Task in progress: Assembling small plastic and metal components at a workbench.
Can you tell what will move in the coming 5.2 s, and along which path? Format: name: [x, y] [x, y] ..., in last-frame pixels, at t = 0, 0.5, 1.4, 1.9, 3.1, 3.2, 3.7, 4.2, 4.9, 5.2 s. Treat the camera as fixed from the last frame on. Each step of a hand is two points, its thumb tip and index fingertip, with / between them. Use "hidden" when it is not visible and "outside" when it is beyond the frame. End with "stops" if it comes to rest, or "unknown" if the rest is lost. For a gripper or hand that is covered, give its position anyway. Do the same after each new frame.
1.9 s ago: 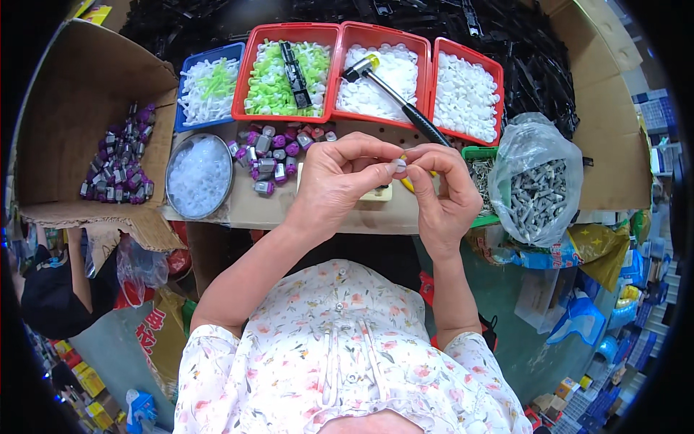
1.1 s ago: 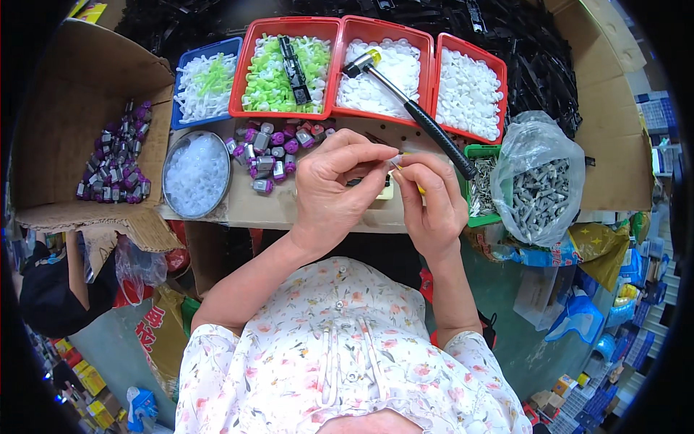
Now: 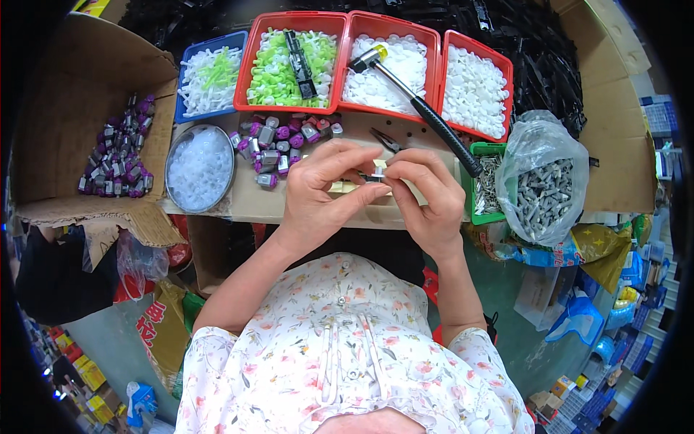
small white plastic gear piece: [377, 173] [362, 177] [360, 171] [355, 173] [344, 177] stops
left hand: [381, 187]/[382, 154] [362, 197]/[364, 166] [340, 193]/[344, 173] [347, 204]/[353, 186] [343, 198]/[347, 183] [343, 197]/[348, 181] [341, 193]/[345, 178] [328, 191]/[330, 174] [220, 80]/[213, 73] [209, 76]/[209, 74]
right hand: [389, 180]/[392, 172] [371, 184]/[374, 174] [369, 177]/[369, 170] [367, 181]/[366, 171] [371, 190]/[355, 172] [369, 189]/[355, 171] [495, 176]/[494, 162] [543, 173]/[546, 151] [559, 191]/[564, 168] [549, 185]/[553, 163]

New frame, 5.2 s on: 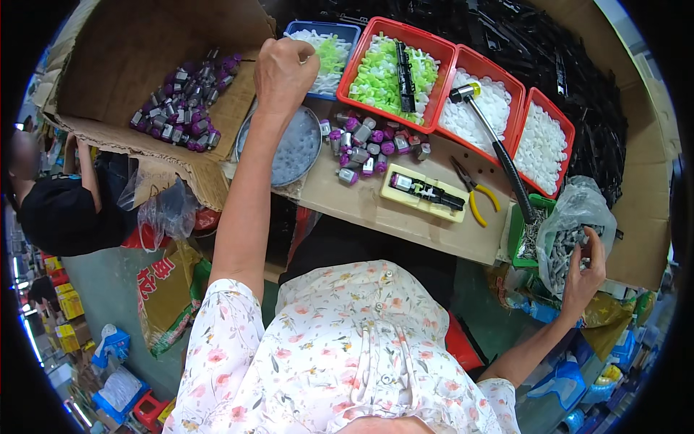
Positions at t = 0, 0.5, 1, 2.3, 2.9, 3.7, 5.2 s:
gray plastic lever piece: hidden [574, 256] [566, 243] [429, 191] [439, 200] [440, 202] [458, 208]
small green plastic pin: hidden hidden [301, 38] [385, 171] [412, 183] [424, 192] [440, 196]
left hand: [311, 56]/[310, 54] [309, 45]/[304, 35] [295, 43]/[300, 35] [377, 172]/[380, 160] [404, 177]/[407, 168] [416, 190]/[416, 186] [426, 190]/[425, 182]
right hand: [581, 246]/[589, 228] [569, 245]/[574, 227] [560, 232]/[564, 215] [435, 205]/[442, 185] [445, 217]/[455, 201] [443, 227]/[451, 197] [453, 228]/[463, 204]

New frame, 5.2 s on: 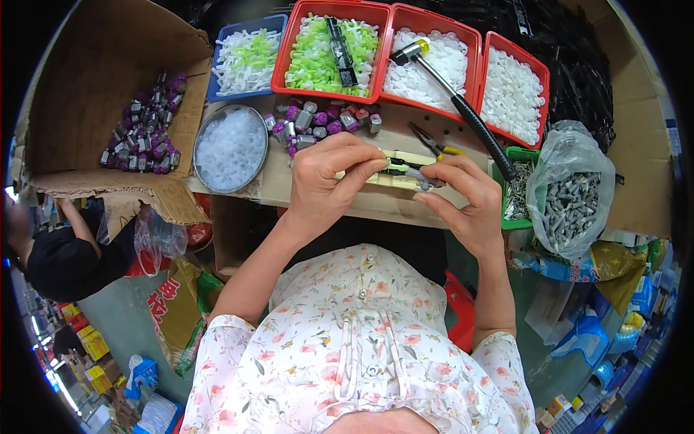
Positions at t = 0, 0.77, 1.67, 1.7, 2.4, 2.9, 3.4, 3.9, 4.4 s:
left hand: [379, 164]/[377, 157] [388, 173]/[390, 164] [376, 190]/[385, 171] [376, 190]/[385, 171] [379, 188]/[384, 173] [381, 188]/[387, 173] [392, 170]/[396, 161] stops
right hand: [421, 199]/[426, 172] [417, 206]/[423, 177] [427, 187]/[429, 165] [426, 187]/[427, 165] [424, 183]/[426, 163] [425, 184]/[427, 162] [426, 184]/[429, 165] [425, 185]/[429, 168] [473, 154]/[477, 136]

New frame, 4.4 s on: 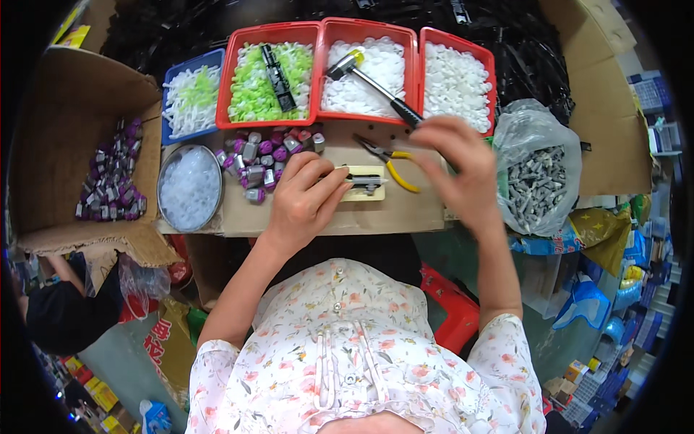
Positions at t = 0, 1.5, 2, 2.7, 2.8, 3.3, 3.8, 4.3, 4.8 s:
yellow and black headed mallet: [394, 100] [394, 100] [394, 100] [432, 104] [440, 145] [425, 214] [434, 215] [447, 216] [420, 208]
long black plastic cover: hidden [319, 182] [334, 184] stops
left hand: [343, 184]/[342, 171] [275, 183]/[273, 173] [333, 195]/[335, 178] [336, 198]/[343, 183] stops
right hand: [422, 155]/[422, 136] [360, 190]/[344, 169] [361, 190]/[344, 167] [445, 136]/[450, 112] [443, 164]/[446, 143] [429, 218]/[420, 193] [431, 219]/[424, 188] [437, 217]/[434, 183] [411, 208]/[404, 171]

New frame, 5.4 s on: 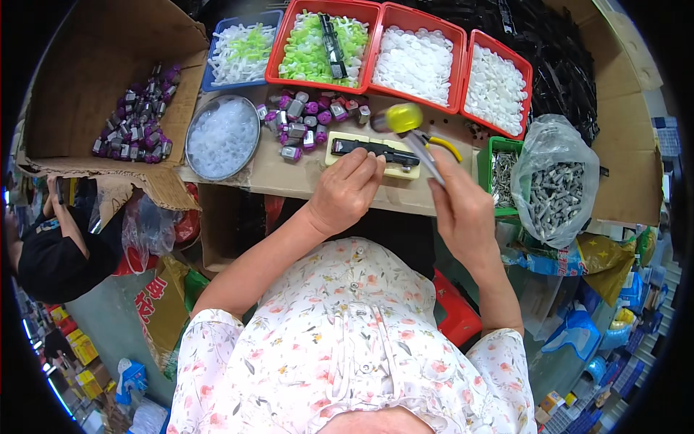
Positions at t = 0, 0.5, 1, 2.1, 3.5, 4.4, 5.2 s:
yellow and black headed mallet: [445, 184] [437, 178] [453, 179] [459, 203] [464, 196] [471, 192] [475, 198]
left hand: [375, 175]/[378, 160] [372, 180]/[383, 160] [376, 182]/[390, 166] [396, 188]/[405, 169] [398, 188]/[407, 169] [398, 190]/[408, 169] [388, 168]/[394, 143]
right hand: [432, 183]/[433, 148] [428, 177]/[422, 145] [446, 182]/[447, 156] [453, 204]/[452, 180] [455, 195]/[454, 167] [462, 191]/[460, 164] [467, 196]/[467, 173]

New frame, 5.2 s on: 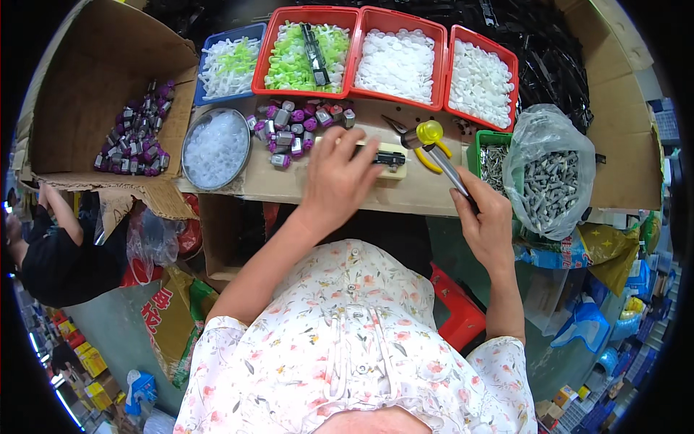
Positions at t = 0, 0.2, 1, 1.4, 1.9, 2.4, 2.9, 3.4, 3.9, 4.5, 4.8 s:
yellow and black headed mallet: [464, 193] [464, 195] [449, 200] [451, 198] [470, 188] [459, 187] [461, 198] [441, 198] [449, 199] [457, 192] [452, 191]
left hand: [376, 169]/[379, 144] [367, 165]/[370, 143] [366, 165]/[370, 143] [381, 187]/[392, 168] [381, 190]/[391, 170] [383, 189]/[391, 170] [370, 164]/[371, 139] [363, 166]/[361, 143] [364, 166]/[364, 141] [344, 164]/[343, 146] [347, 162]/[347, 146]
right hand: [457, 191]/[456, 169] [456, 194]/[456, 171] [443, 200]/[441, 177] [445, 199]/[444, 174] [459, 188]/[465, 155] [452, 188]/[449, 165] [453, 197]/[454, 175] [436, 198]/[433, 173] [442, 200]/[439, 174] [445, 190]/[450, 154] [434, 192]/[434, 158]

